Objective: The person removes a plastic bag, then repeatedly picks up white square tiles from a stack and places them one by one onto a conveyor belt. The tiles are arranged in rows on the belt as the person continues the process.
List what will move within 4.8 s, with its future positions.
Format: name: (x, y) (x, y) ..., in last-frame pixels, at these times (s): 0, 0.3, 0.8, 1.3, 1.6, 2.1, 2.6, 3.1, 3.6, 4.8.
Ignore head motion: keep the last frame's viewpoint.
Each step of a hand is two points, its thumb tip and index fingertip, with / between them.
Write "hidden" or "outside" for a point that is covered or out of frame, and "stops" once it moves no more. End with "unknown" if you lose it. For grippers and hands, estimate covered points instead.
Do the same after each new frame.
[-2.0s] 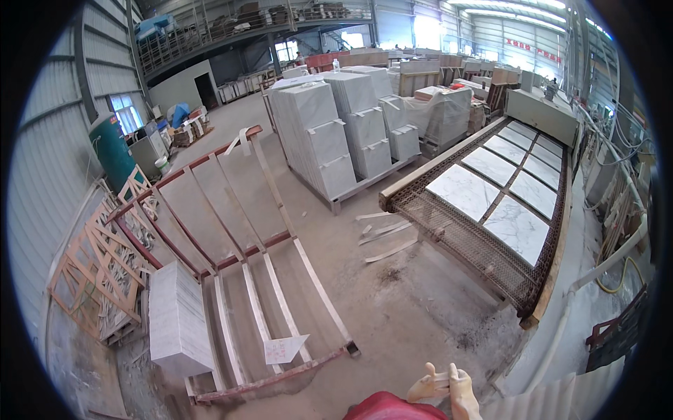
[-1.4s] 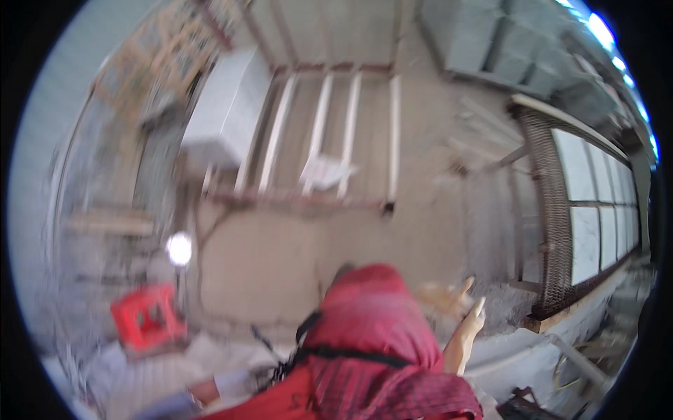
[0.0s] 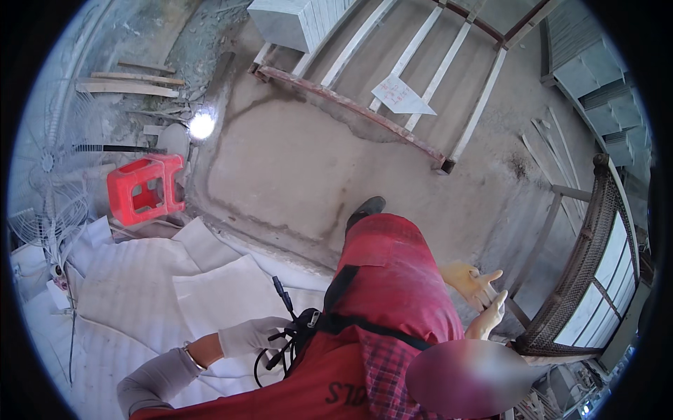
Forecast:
cream rubber glove: (468, 282) (467, 284) (465, 286) (465, 281) (464, 285) (471, 292) (461, 284) (461, 285) (464, 279) (494, 261)
left hand: (287, 341)/(290, 337) (289, 337)/(282, 338) (294, 329)/(287, 334) (304, 315)/(301, 326) (306, 300)/(299, 310) (290, 293)/(293, 299) (299, 315)/(310, 306) (288, 322)/(286, 322) (298, 328)/(297, 338) (295, 197)/(303, 193)
right hand: (506, 291)/(492, 290) (503, 295)/(486, 292) (504, 295)/(488, 293) (503, 294)/(489, 292) (501, 299)/(487, 297) (506, 301)/(492, 298) (501, 297)/(485, 295) (498, 296)/(483, 296) (502, 291)/(488, 290) (540, 266)/(523, 264)

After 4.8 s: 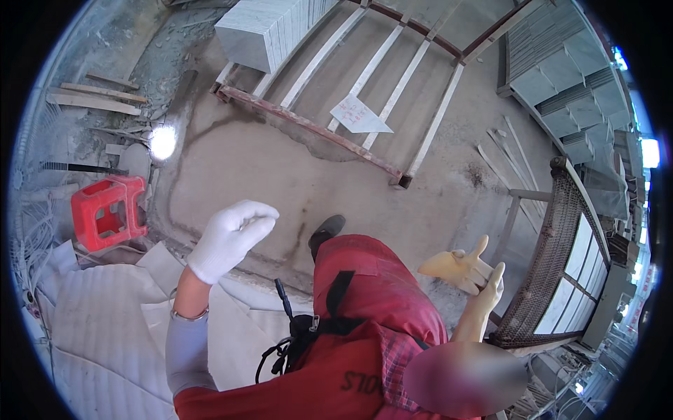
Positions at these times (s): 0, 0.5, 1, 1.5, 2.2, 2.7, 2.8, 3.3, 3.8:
cream rubber glove: (457, 268) (457, 267) (473, 265) (492, 278) (486, 288) (469, 253) (471, 254) (436, 244) (395, 215)
left hand: (265, 224)/(272, 219) (270, 254)/(275, 240) (381, 251)/(378, 236) (480, 241)/(475, 245) (468, 257)/(470, 260) (453, 213)/(449, 211) (455, 218)/(458, 212) (433, 248)/(438, 248) (393, 210)/(403, 214)
right hand: (503, 267)/(486, 268) (505, 268)/(485, 268) (510, 265)/(481, 250) (538, 298)/(517, 272) (531, 317)/(518, 290) (501, 284)/(493, 281) (498, 282)/(489, 271) (426, 266)/(427, 260) (400, 221)/(399, 222)

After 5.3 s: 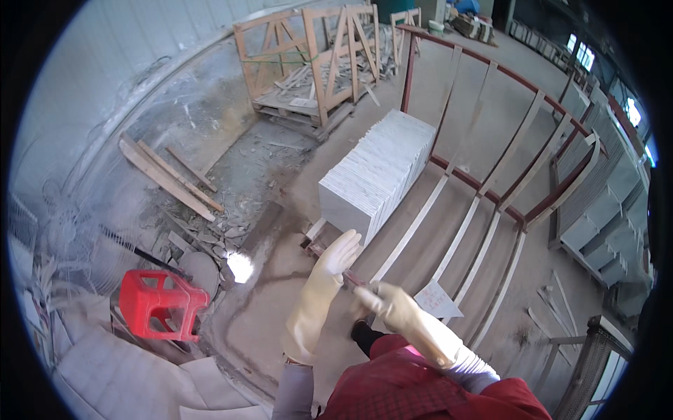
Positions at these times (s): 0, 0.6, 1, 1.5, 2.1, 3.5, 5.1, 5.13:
left hand: (341, 275)/(337, 259) (301, 192)/(312, 184) (303, 191)/(310, 190) (315, 196)/(316, 194) (332, 191)/(334, 194) (345, 258)/(339, 259) (312, 198)/(313, 199) (312, 199)/(312, 200)
right hand: (359, 289)/(360, 304) (359, 205)/(354, 222) (309, 246)/(317, 239) (291, 229)/(301, 234) (287, 239)/(298, 242) (293, 217)/(299, 227) (359, 237)/(365, 231) (358, 238)/(363, 231)

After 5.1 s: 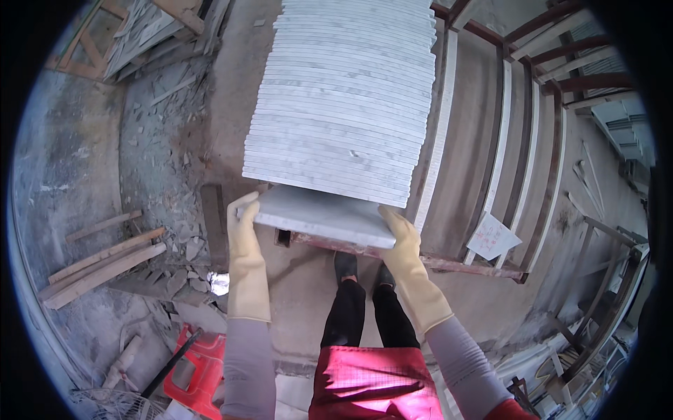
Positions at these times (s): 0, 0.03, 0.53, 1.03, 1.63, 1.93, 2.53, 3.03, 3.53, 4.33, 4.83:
white square marble tile: (322, 215) (321, 216) (369, 298) (459, 409) (529, 406) (556, 395) (586, 378) (595, 364) (593, 352) (588, 347) (586, 346)
left hand: (251, 202)/(252, 196) (252, 206)/(253, 200) (297, 291)/(302, 294) (435, 378)/(432, 375) (566, 355)/(555, 363) (593, 353)/(584, 359) (612, 344)/(606, 348) (616, 335)/(611, 339) (616, 325)/(611, 325) (592, 334)/(588, 326) (594, 337)/(589, 333)
right hand: (377, 231)/(382, 209) (376, 233)/(378, 211) (419, 309)/(416, 303) (484, 416)/(483, 414) (521, 417)/(523, 416) (540, 407)/(542, 408) (570, 394)/(572, 390) (581, 377)/(584, 376) (580, 366)/(583, 362) (575, 375)/(571, 374) (567, 372)/(558, 373)

